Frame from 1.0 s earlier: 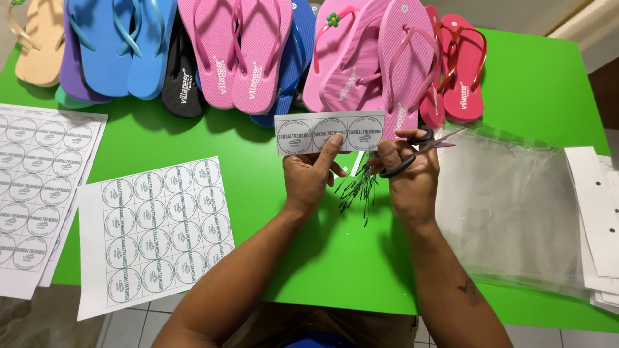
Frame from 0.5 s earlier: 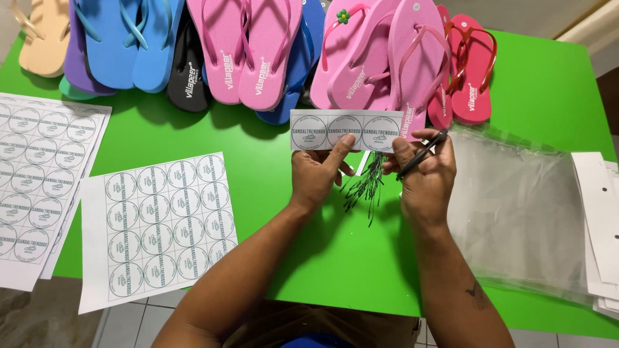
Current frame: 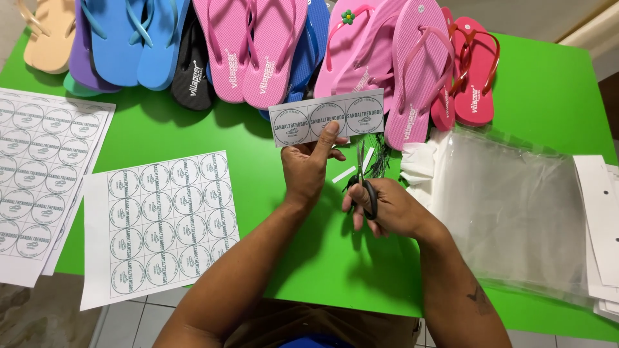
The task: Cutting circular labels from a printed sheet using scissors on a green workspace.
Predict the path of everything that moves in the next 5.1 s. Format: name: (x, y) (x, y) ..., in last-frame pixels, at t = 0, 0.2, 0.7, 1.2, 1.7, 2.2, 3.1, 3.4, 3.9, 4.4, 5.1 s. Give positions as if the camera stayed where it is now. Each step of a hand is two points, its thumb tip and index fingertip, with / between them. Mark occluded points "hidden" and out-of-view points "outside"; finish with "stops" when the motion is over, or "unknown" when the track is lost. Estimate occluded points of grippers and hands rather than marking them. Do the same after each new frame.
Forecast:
paper strip with three round labels: (327, 118) (337, 123) (347, 128) (347, 128) (347, 129) (346, 128) (344, 127) (343, 126) (343, 125) (337, 130) (344, 136)
left hand: (336, 124)/(336, 124) (347, 127)/(344, 128) (359, 138)/(356, 142) (359, 136)/(357, 139) (358, 138)/(356, 138) (357, 136)/(355, 137) (357, 134)/(355, 135) (359, 133)/(355, 135) (358, 133)/(355, 135) (354, 131)/(351, 131) (361, 136)/(354, 131)

